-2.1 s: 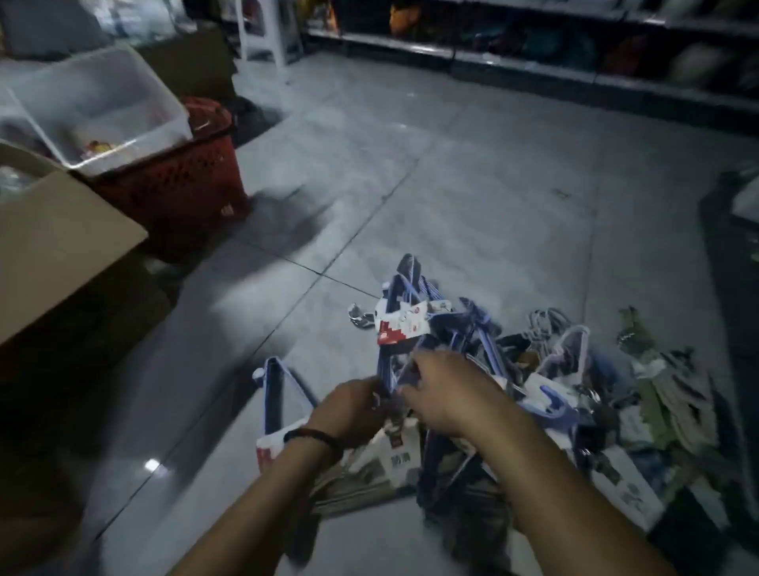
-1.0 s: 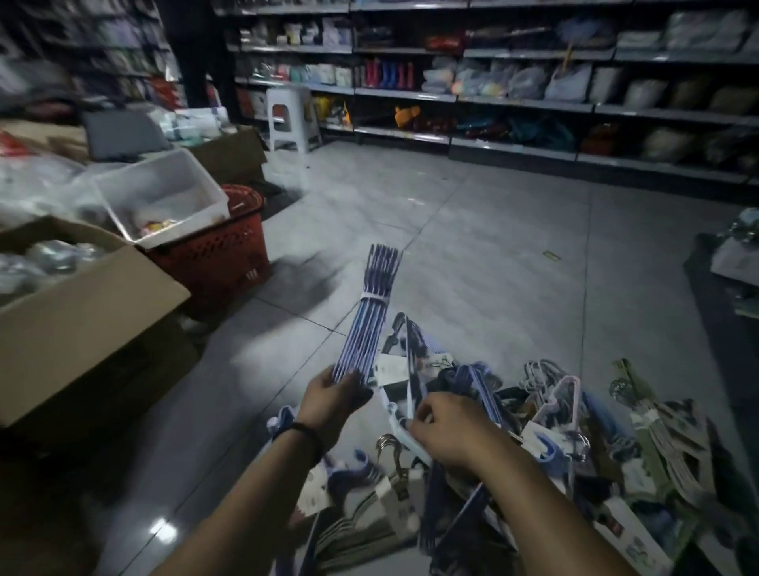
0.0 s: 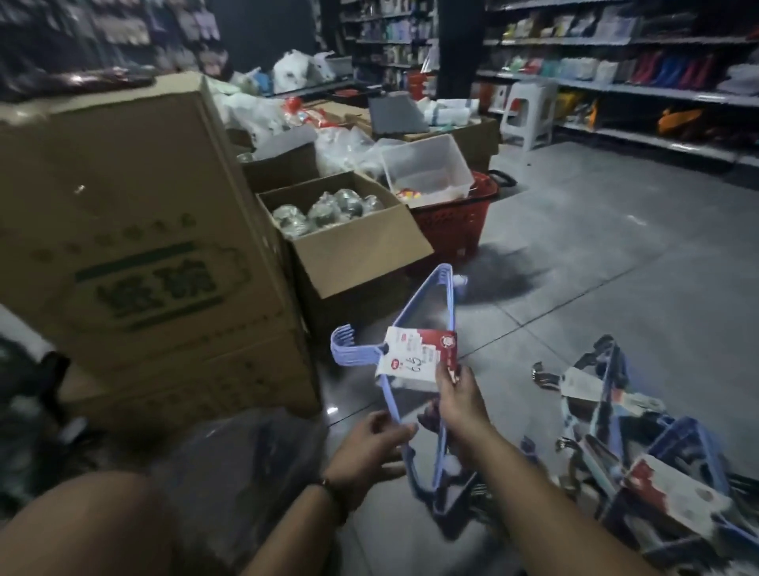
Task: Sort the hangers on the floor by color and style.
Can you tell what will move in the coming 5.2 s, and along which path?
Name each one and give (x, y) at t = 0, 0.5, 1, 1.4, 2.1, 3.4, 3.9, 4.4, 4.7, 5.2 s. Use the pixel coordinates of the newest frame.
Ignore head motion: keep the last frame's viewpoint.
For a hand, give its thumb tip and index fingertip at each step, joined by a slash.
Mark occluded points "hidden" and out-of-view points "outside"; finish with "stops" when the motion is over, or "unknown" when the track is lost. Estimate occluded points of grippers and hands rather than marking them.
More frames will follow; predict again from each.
blue hanger bundle with red-white label: (419, 359) (382, 391) (388, 410) (395, 413) (395, 413) hidden hidden hidden hidden hidden
blue hanger bundle with red-white label: (464, 448) (464, 448) (464, 448) (462, 447) (454, 387) (388, 394) (389, 400) (390, 408) (389, 405) (385, 404)
left hand: (418, 425)/(409, 417) (378, 440)/(384, 435) (378, 450)/(376, 433) (460, 490)/(458, 487) (473, 422)/(457, 414) (374, 426)/(374, 442) (374, 398)/(382, 403) (377, 428)/(368, 415) (383, 436)/(373, 420) (573, 493)/(578, 492)
right hand: (439, 360)/(439, 366) (393, 432)/(388, 416) (413, 445)/(412, 454) (502, 461)/(501, 473) (487, 417)/(483, 435) (391, 389)/(389, 400) (395, 412)/(394, 412) (404, 429)/(399, 408) (399, 426)/(402, 418) (608, 495)/(621, 502)

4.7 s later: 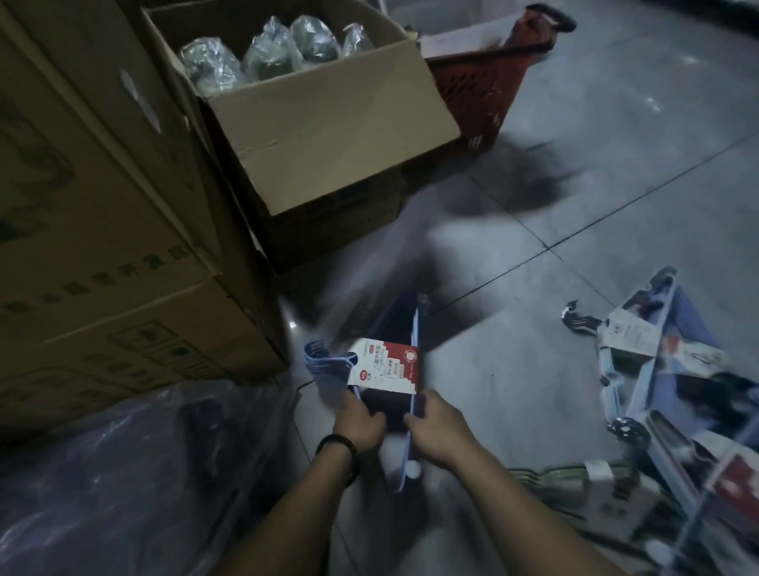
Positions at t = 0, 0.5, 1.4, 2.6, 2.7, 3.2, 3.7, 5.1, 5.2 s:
blue hanger bundle with red-white label: (729, 477) (729, 477) outside (395, 359) (392, 362) (383, 359) (390, 356) stops
left hand: (381, 420)/(365, 392) outside/(726, 570) outside (384, 424)/(371, 399) (381, 423)/(375, 401) (409, 429)/(365, 392) outside outside outside
right hand: (408, 414)/(409, 396) outside outside (417, 407)/(405, 382) (415, 414)/(402, 389) (452, 424)/(450, 429) outside outside outside

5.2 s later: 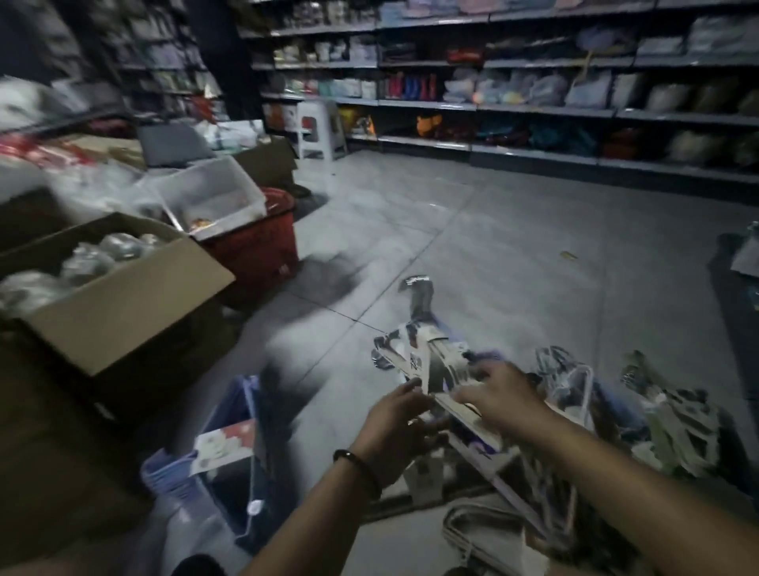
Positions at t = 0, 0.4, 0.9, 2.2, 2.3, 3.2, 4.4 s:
beige hanger bundle with white label: (436, 362) (325, 374) (319, 408) (313, 420) stops
pink hanger bundle with blue-swoosh label: hidden hidden hidden outside outside outside (368, 472)
left hand: (427, 395)/(431, 384) (304, 411)/(314, 392) (262, 464)/(259, 439) (508, 469)/(506, 472) (531, 488)/(526, 486) outside (288, 423)/(295, 420)
right hand: (452, 390)/(464, 387) (325, 405)/(329, 386) (306, 450)/(307, 438) (619, 465)/(622, 473) (661, 500)/(667, 512) outside (365, 464)/(389, 451)

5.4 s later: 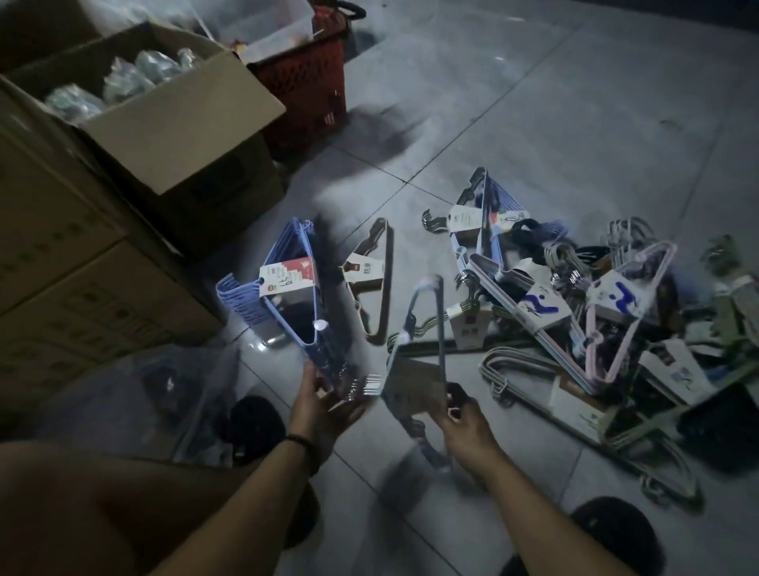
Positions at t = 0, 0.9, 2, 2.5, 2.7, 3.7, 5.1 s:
pink hanger bundle with blue-swoosh label: (417, 382) (406, 411) (410, 390) (410, 390) (410, 390) (410, 390) hidden
pink hanger bundle with blue-swoosh label: (621, 298) (621, 298) (621, 298) (625, 298) (626, 294) (502, 272) (398, 421)
left hand: (319, 361)/(343, 377) (359, 419)/(370, 416) (548, 363)/(556, 364) (612, 350)/(589, 339) (605, 348)/(596, 339) (383, 250)/(411, 281) (345, 423)/(343, 430)
right hand: (426, 402)/(430, 394) (419, 419)/(413, 399) (629, 364)/(639, 380) (677, 358)/(655, 364) (661, 352)/(647, 355) (542, 289)/(542, 293) (409, 401)/(418, 402)

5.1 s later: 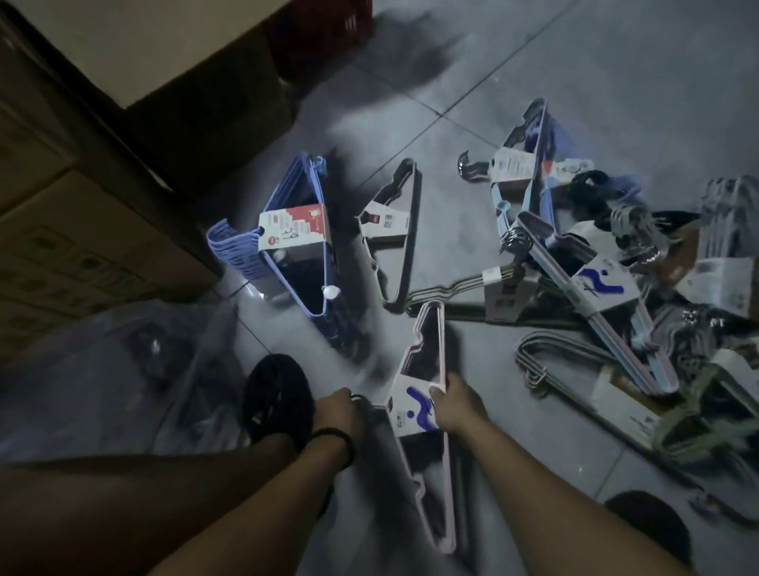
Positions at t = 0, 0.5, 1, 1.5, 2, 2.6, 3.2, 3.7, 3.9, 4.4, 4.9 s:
pink hanger bundle with blue-swoosh label: (416, 406) (433, 389) (433, 389) (433, 389) (433, 389) (433, 389) (433, 389) (433, 389) hidden hidden hidden
pink hanger bundle with blue-swoosh label: (602, 284) (602, 284) (602, 284) (611, 285) (657, 234) (531, 365) (467, 359) (437, 381) (425, 399) (420, 404) (394, 379)
left hand: (355, 404)/(353, 410) (376, 379)/(373, 365) (606, 345)/(596, 342) (620, 301)/(603, 307) (699, 276)/(685, 284) (478, 360)/(500, 334) (448, 435)/(459, 427) (363, 384)/(370, 386) (361, 414)/(363, 394) (355, 414)/(360, 395) (447, 322)/(446, 321)
right hand: (432, 387)/(440, 387) (467, 393)/(466, 402) (694, 377)/(703, 392) (685, 335)/(681, 349) outside/(758, 314) outside (485, 389)/(493, 373) (457, 385)/(452, 376) (434, 406)/(437, 397) (432, 427)/(431, 405) (517, 328)/(518, 340)

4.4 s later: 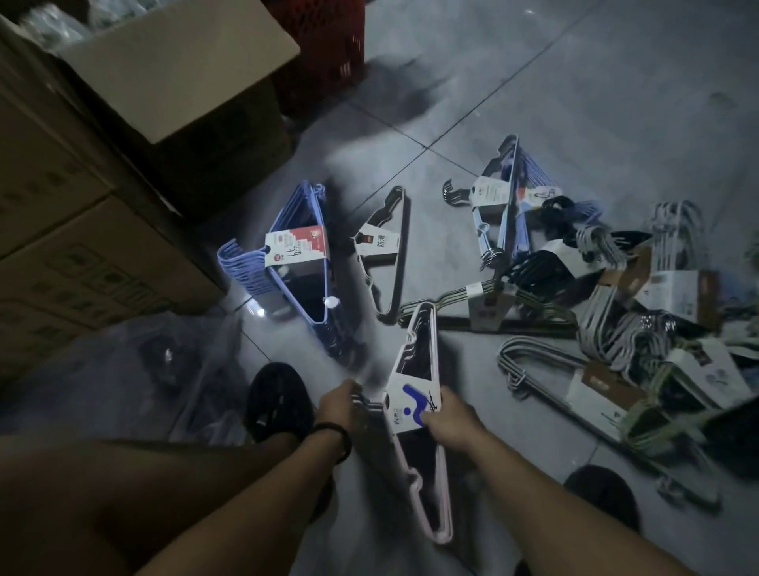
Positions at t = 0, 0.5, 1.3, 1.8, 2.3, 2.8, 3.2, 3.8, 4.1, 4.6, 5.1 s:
pink hanger bundle with blue-swoosh label: (413, 404) (387, 394) (387, 394) (387, 394) (387, 394) (387, 394) (387, 394) (387, 394) hidden hidden hidden
light blue and pink hanger bundle: (492, 192) (492, 192) (494, 192) (494, 173) (505, 110) (450, 179) (468, 261) (425, 368) (423, 385) (418, 401) (423, 410)
left hand: (353, 413)/(357, 396) (433, 321)/(433, 322) (504, 243)/(502, 250) (500, 246)/(495, 257) (432, 101)/(444, 162) (354, 198)/(387, 209) (351, 247)/(368, 248) (355, 364)/(371, 375) (359, 392)/(368, 386) (352, 404)/(364, 394) (457, 326)/(453, 317)
right hand: (423, 420)/(422, 403) (493, 327)/(495, 337) (498, 239)/(503, 242) (509, 191)/(512, 197) (546, 186)/(540, 211) (512, 288)/(500, 327) (594, 224)/(482, 292) (445, 447)/(443, 383) (448, 454)/(459, 404) (436, 457)/(444, 437) (561, 367)/(569, 377)

